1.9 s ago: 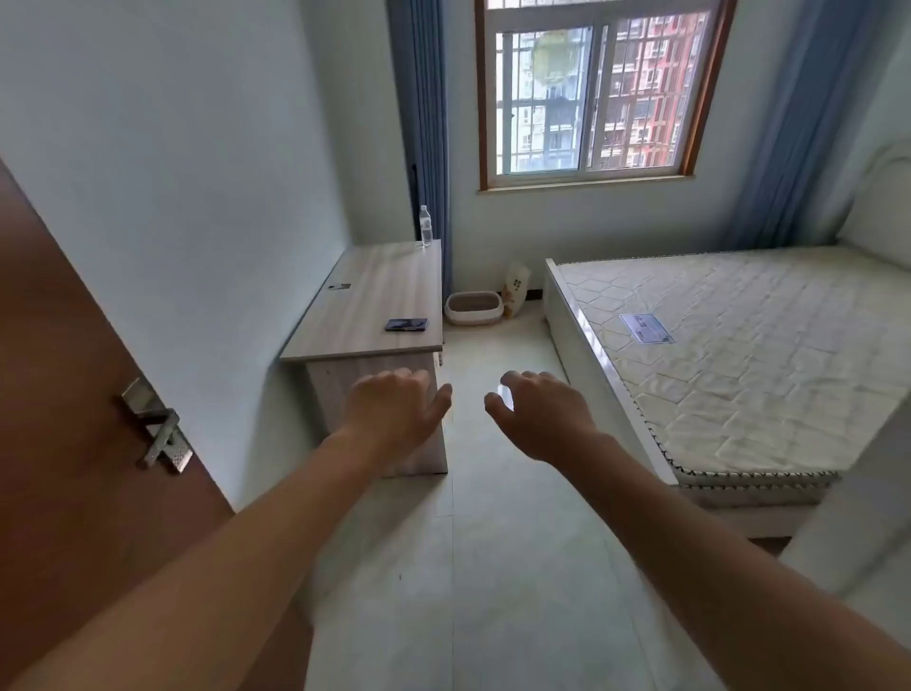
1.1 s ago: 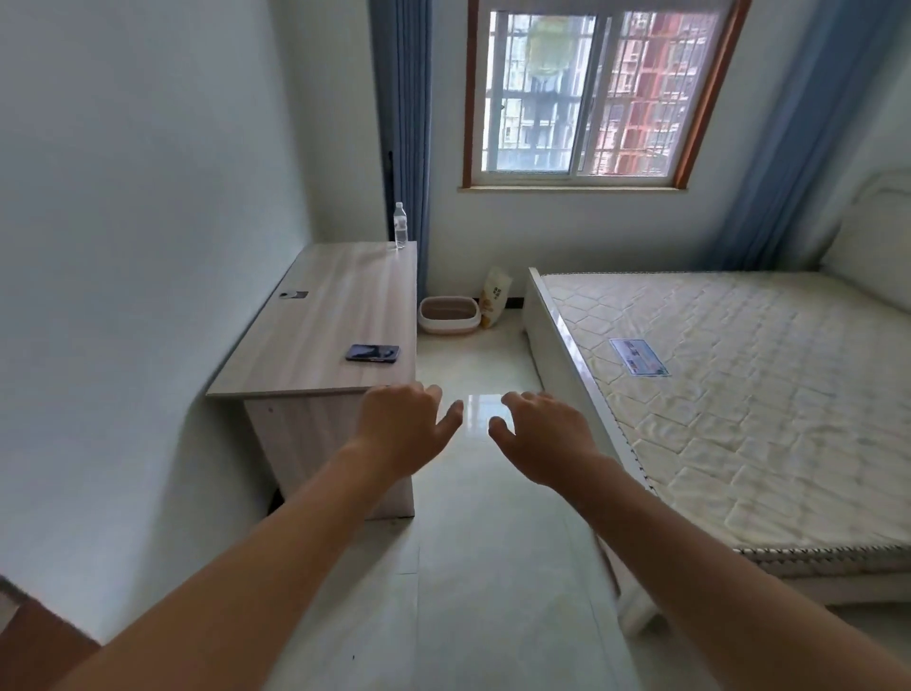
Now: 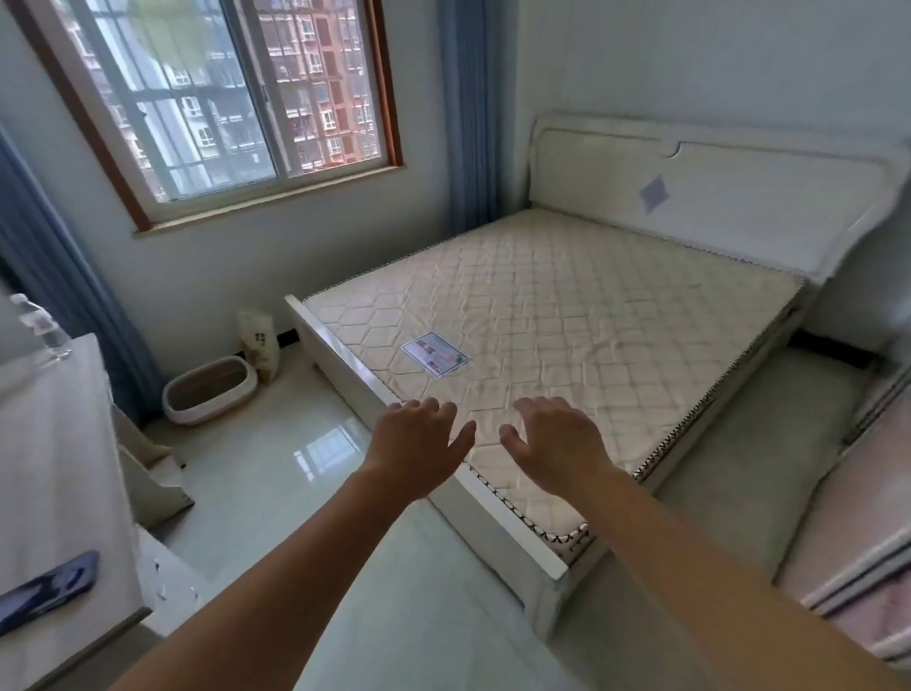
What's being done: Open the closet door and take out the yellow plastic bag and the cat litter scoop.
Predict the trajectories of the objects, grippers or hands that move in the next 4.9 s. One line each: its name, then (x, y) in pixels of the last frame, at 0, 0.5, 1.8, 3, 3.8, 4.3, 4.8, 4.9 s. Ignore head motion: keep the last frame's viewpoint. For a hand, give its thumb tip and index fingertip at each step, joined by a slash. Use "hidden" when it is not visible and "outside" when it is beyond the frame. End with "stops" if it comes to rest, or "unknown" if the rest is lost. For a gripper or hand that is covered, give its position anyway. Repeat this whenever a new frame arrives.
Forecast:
left hand: (476, 421)/(448, 419) (576, 351)/(562, 350) (810, 264)/(782, 271) outside outside outside outside outside
right hand: (506, 424)/(519, 416) (607, 368)/(623, 370) (832, 274)/(846, 283) outside outside outside outside outside

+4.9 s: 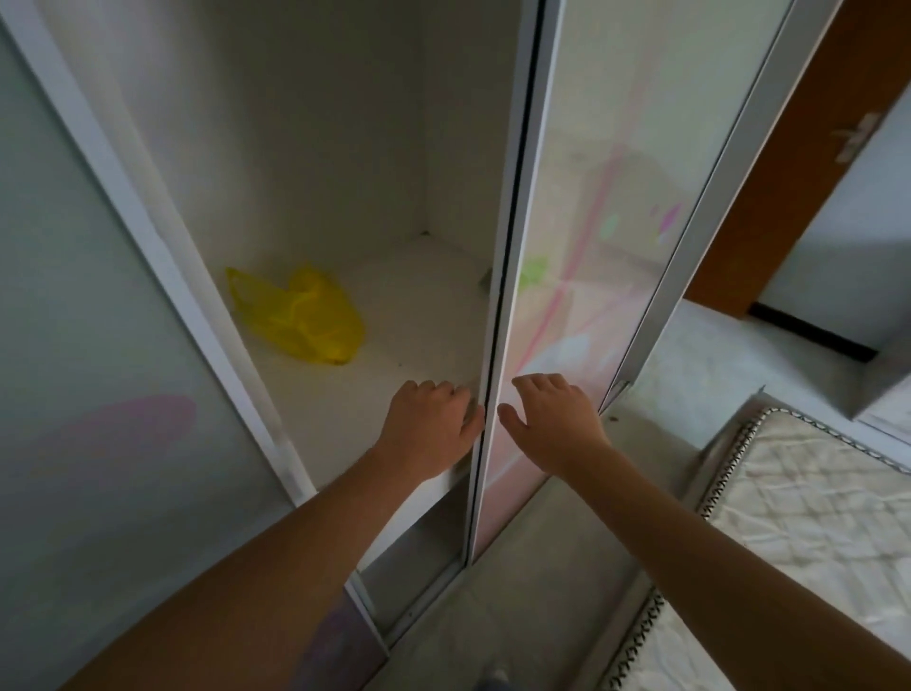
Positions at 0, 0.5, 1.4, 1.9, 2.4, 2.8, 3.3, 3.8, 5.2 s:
pink floral sliding closet door: (609, 245) (599, 232) (619, 226) (635, 218) (638, 221) (638, 224) (644, 230) (659, 229) (658, 247)
left hand: (483, 405)/(457, 409) (461, 392)/(440, 385) (497, 358)/(492, 338) (514, 345)/(505, 336) (524, 338)/(516, 329) (523, 341)/(511, 331) (531, 333)/(519, 325) (535, 332)/(524, 323) (530, 317)/(512, 313)
right hand: (499, 401)/(514, 378) (494, 353)/(537, 324) (551, 313)/(585, 291) (566, 303)/(598, 281) (560, 301)/(605, 276) (552, 295)/(615, 274) (575, 282)/(633, 263) (597, 264)/(651, 248) (562, 320)/(569, 301)

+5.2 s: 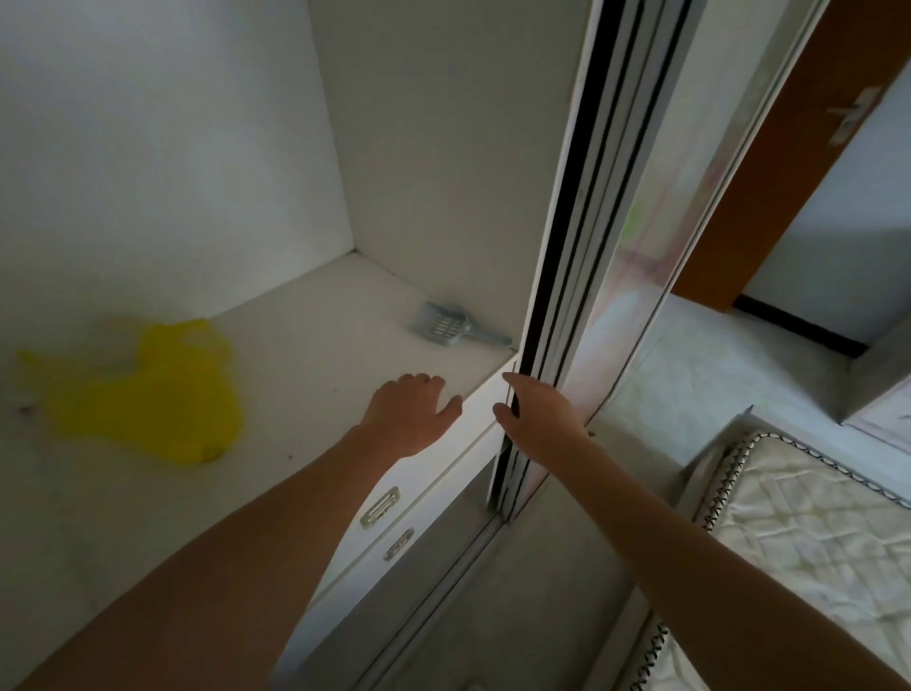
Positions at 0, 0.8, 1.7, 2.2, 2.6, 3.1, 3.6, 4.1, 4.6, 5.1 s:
yellow plastic bag: (149, 399) (149, 399) (149, 399) (149, 399) (149, 399) (149, 399) (149, 399) (149, 399) (149, 399) (208, 362)
gray cat litter scoop: (453, 326) (453, 326) (453, 326) (453, 326) (453, 326) (453, 326) (440, 330) (346, 339) (279, 348) (296, 349)
left hand: (455, 395)/(436, 381) (302, 418)/(283, 427) (325, 388)/(303, 404) (416, 343)/(395, 356) (401, 342)/(382, 359) (395, 354)/(381, 368) (367, 365)/(353, 381) (300, 370)/(287, 388) (185, 374)/(55, 403) (259, 383)/(165, 370)
right hand: (497, 401)/(508, 367) (346, 413)/(348, 383) (376, 374)/(371, 358) (472, 336)/(469, 324) (452, 339)/(453, 329) (465, 352)/(472, 327) (470, 353)/(468, 349) (384, 360)/(384, 355) (326, 364)/(322, 357) (331, 364)/(331, 357)

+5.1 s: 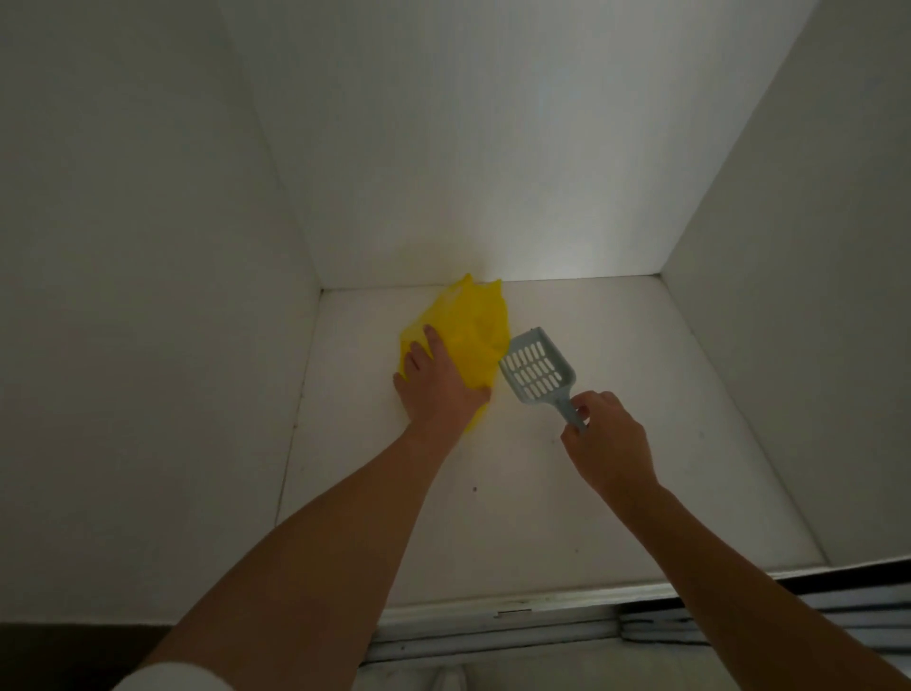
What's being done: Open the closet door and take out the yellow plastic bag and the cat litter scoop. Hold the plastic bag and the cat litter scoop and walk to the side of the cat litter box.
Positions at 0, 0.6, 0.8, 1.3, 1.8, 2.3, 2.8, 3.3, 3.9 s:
yellow plastic bag: (458, 338) (523, 356) (545, 363) (615, 437) (867, 557) outside outside outside outside
gray cat litter scoop: (541, 372) (604, 404) (628, 410) (690, 479) outside outside outside outside outside
left hand: (489, 389)/(423, 329) (491, 386)/(483, 380) (523, 394)/(506, 379) (584, 482)/(568, 455) (795, 579)/(784, 529) outside outside outside outside
right hand: (569, 420)/(573, 410) (621, 461)/(631, 458) (652, 477)/(661, 472) (735, 544)/(736, 554) outside outside outside outside outside

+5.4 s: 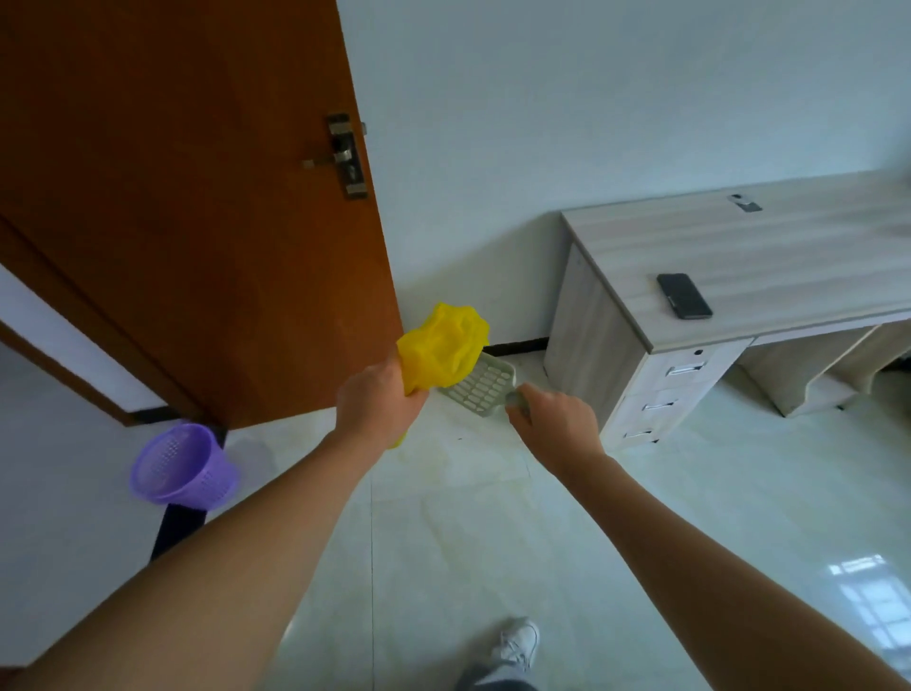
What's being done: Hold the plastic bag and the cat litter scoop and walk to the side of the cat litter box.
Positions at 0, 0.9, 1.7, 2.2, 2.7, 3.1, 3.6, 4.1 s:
yellow plastic bag: (441, 350) (715, 226) outside outside outside outside outside outside
gray cat litter scoop: (484, 386) (758, 284) outside outside outside outside outside outside
left hand: (428, 383)/(403, 362) (686, 241)/(675, 225) (881, 260)/(864, 242) outside outside outside outside outside
right hand: (515, 401)/(527, 410) (781, 307)/(787, 319) outside outside outside outside outside outside

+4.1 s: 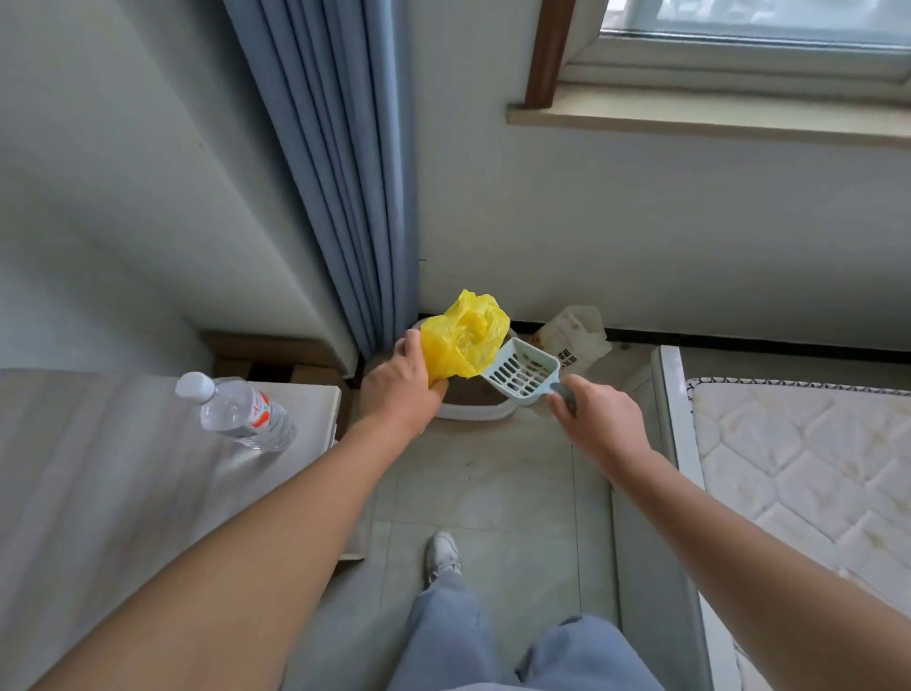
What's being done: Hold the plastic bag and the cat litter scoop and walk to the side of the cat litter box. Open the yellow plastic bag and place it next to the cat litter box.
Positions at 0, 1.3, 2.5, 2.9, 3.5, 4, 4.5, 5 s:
yellow plastic bag: (463, 339) (463, 368) (443, 372) (448, 376) (485, 376) (517, 379) (507, 383) (499, 380)
gray cat litter scoop: (524, 372) (491, 381) (464, 391) (462, 395) hidden hidden (476, 399) (476, 399)
left hand: (442, 375)/(411, 336) (454, 383)/(442, 370) (437, 386)/(425, 377) (442, 389)/(430, 380) (484, 390)/(474, 373) (520, 392)/(512, 382) (474, 379)/(477, 369) (470, 382)/(476, 373)
right hand: (553, 394)/(569, 402) (501, 383)/(507, 382) (473, 393)/(479, 390) (471, 398)/(476, 399) (503, 377)/(493, 385) (515, 384)/(513, 383) (519, 376)/(520, 377) (554, 363)/(530, 366)

